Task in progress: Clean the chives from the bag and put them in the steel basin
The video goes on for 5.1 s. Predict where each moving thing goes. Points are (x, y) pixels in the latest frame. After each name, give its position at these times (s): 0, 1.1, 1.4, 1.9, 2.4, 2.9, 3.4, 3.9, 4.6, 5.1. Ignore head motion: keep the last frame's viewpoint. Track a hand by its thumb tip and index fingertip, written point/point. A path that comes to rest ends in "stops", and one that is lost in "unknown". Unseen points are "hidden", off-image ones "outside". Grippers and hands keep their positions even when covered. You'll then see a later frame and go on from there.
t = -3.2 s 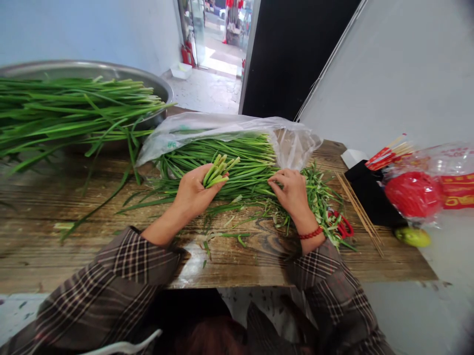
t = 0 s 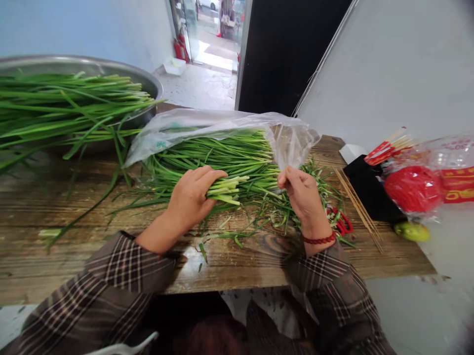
bunch of green chives: (221, 188) (211, 181) (229, 197) (212, 180) (198, 171) (208, 178) (218, 183) (221, 183) (232, 199) (231, 194)
left hand: (218, 192)/(226, 179) (228, 183)/(225, 186) (235, 201)/(235, 202) (226, 187)/(220, 191) (213, 175)/(216, 175) (223, 181)/(225, 178) (229, 192)/(221, 201) (232, 195)/(224, 204) (221, 206)/(237, 192) (223, 200)/(232, 181)
right hand: (287, 168)/(279, 185) (260, 184)/(258, 196) (254, 184)/(251, 196) (301, 163)/(295, 165) (273, 175)/(265, 171) (263, 180)/(259, 183) (283, 171)/(273, 181) (251, 188)/(249, 192) (243, 236)/(240, 169) (226, 231)/(239, 171)

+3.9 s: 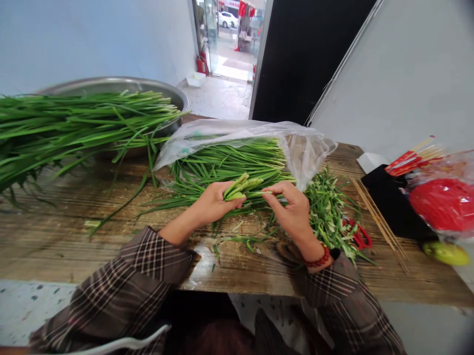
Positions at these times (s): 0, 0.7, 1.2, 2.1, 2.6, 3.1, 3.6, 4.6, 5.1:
bunch of green chives: (237, 187) (246, 203) (246, 198) (412, 167) (420, 159) hidden (1, 42) hidden hidden
left hand: (247, 199)/(239, 207) (236, 209)/(251, 197) (238, 203)/(247, 186) (217, 180)/(222, 162) (118, 122)/(130, 66) (287, 281)/(336, 200) (64, 54)/(53, 28) (223, 201)/(237, 178) (227, 172)/(229, 166)
right hand: (266, 194)/(263, 197) (259, 238)/(258, 175) (241, 232)/(255, 177) outside unknown

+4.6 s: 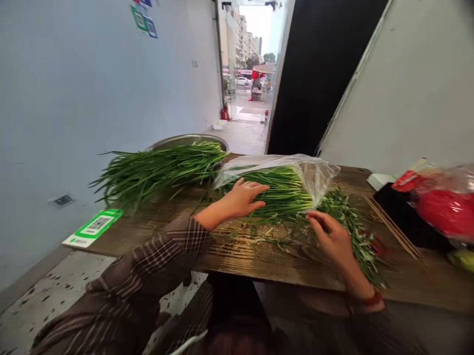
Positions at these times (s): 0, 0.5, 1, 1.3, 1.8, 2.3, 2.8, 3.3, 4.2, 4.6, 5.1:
bunch of green chives: hidden hidden hidden hidden hidden (272, 200) (251, 183) (245, 181) (247, 182) (245, 180) (253, 186)
left hand: (263, 205)/(270, 190) (264, 187)/(263, 184) (264, 193)/(266, 189) (263, 191)/(265, 189) (260, 191)/(262, 187) (271, 204)/(272, 204) (252, 187)/(254, 187) (251, 183)/(252, 185) (257, 183)/(256, 187) (253, 181)/(254, 185) (263, 189)/(262, 189)
right hand: (310, 222)/(306, 217) (305, 176)/(300, 175) (297, 189)/(295, 189) (297, 190)/(296, 190) (304, 184)/(301, 186) (283, 193)/(281, 199) (273, 204)/(267, 201) (281, 197)/(278, 198) (269, 206)/(264, 207) (265, 218)/(259, 218) (294, 191)/(288, 187)

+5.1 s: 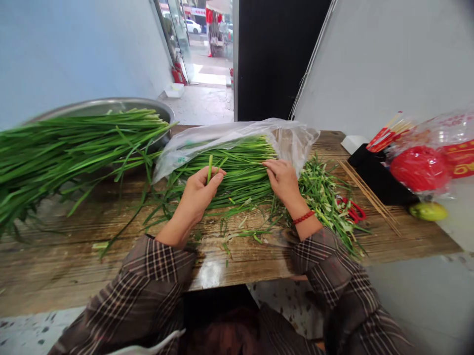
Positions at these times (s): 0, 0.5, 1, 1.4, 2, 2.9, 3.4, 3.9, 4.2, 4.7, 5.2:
bunch of green chives: (210, 173) (207, 172) (227, 184) (234, 183) (219, 175) (207, 171) (231, 185) (227, 183) (223, 180) (230, 185) (219, 175)
left hand: (225, 175)/(225, 175) (219, 172)/(224, 171) (235, 185)/(233, 197) (234, 187)/(225, 196) (227, 178)/(228, 186) (219, 172)/(223, 174) (240, 188)/(241, 191) (236, 185)/(231, 195) (232, 183)/(226, 193) (238, 187)/(229, 197) (230, 180)/(227, 184)
right hand: (268, 170)/(260, 165) (247, 179)/(245, 183) (261, 168)/(255, 176) (263, 168)/(259, 174) (275, 169)/(271, 165) (262, 170)/(259, 166) (251, 180)/(246, 180) (254, 178)/(252, 181) (255, 187)/(255, 189) (248, 182)/(249, 187) (277, 168)/(274, 172)

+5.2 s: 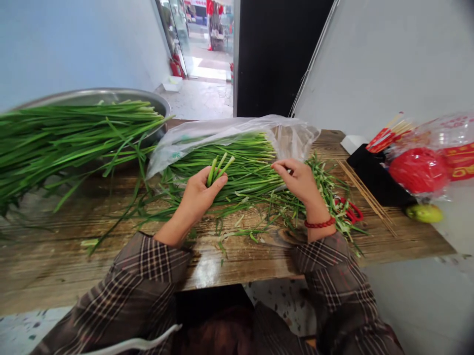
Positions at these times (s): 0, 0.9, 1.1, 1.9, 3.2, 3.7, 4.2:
bunch of green chives: (215, 173) (229, 183) (232, 182) (228, 181) (233, 185) (251, 176) (259, 158)
left hand: (226, 178)/(223, 181) (236, 187)/(237, 192) (235, 188)/(231, 196) (232, 185)/(222, 194) (229, 190)/(233, 183) (225, 182)/(224, 162) (180, 159)/(184, 152)
right hand: (275, 166)/(271, 170) (253, 177)/(254, 187) (249, 182)/(245, 176) (263, 174)/(254, 164) (228, 201)/(229, 190) (281, 158)/(273, 165) (315, 154)/(312, 158)

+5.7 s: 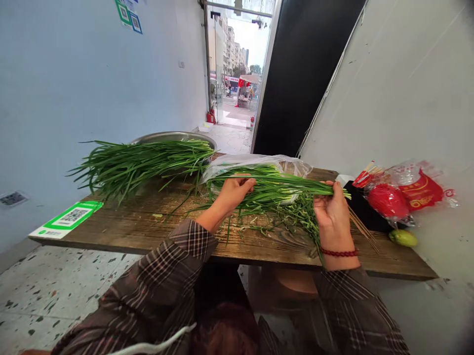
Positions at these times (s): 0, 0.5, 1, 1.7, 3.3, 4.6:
bunch of green chives: (285, 181) (297, 181) (298, 182) (299, 183) (257, 187) (455, 337)
left hand: (256, 181)/(253, 187) (224, 182)/(221, 190) (223, 174)/(227, 175) (249, 179)/(248, 190) (279, 190)/(276, 204) outside
right hand: (336, 180)/(330, 185) (349, 183)/(344, 186) unknown

